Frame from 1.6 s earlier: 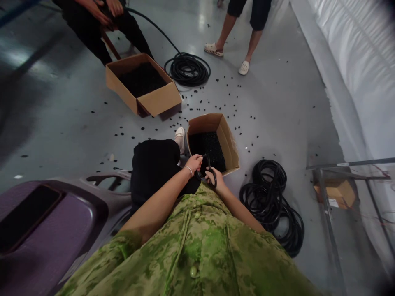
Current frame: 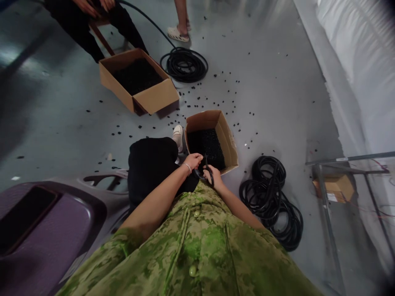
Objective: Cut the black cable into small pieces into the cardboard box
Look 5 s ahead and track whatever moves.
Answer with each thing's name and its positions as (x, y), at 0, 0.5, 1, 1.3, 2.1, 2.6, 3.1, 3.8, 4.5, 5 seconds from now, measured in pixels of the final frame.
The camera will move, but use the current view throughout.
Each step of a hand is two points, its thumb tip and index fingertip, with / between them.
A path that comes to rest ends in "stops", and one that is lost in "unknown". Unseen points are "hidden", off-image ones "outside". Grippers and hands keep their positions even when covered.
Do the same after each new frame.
black-handled scissors: (207, 169) (207, 169) (208, 168) (208, 167) (209, 169) (209, 169) (210, 169) (218, 167) (215, 169) (213, 170)
black cable: (202, 160) (202, 160) (202, 159) (203, 161) (202, 163) (204, 157) (198, 154) (200, 148) (204, 156) (206, 158)
left hand: (204, 157)/(203, 159) (203, 157)/(201, 159) (204, 156)/(202, 159) (206, 158)/(204, 160) (206, 157)/(201, 159) (206, 157)/(206, 157) (199, 151)/(198, 153) (199, 148)/(200, 147) (202, 156)/(203, 158) (207, 157)/(208, 159)
right hand: (204, 170)/(202, 167) (204, 171)/(202, 169) (203, 168)/(202, 166) (203, 167)/(202, 168) (206, 171)/(204, 170) (205, 171)/(205, 167) (205, 171)/(205, 168) (212, 167)/(213, 163) unknown

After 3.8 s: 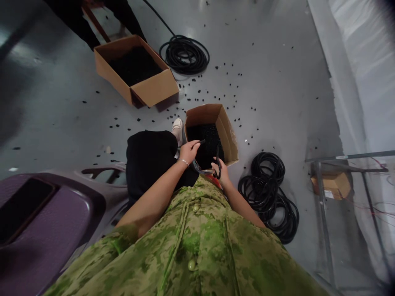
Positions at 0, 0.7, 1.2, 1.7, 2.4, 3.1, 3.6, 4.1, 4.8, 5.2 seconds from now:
black-handled scissors: (218, 162) (215, 164) (212, 165) stops
black cable: (201, 143) (204, 151) (206, 153) (207, 153) (207, 153) (205, 153) (206, 154) (206, 155) (204, 155) (202, 154)
left hand: (200, 143)/(200, 142) (202, 151)/(203, 153) (207, 152)/(208, 154) (208, 153)/(210, 153) (208, 153)/(210, 153) (206, 153)/(204, 154) (205, 154)/(204, 156) stops

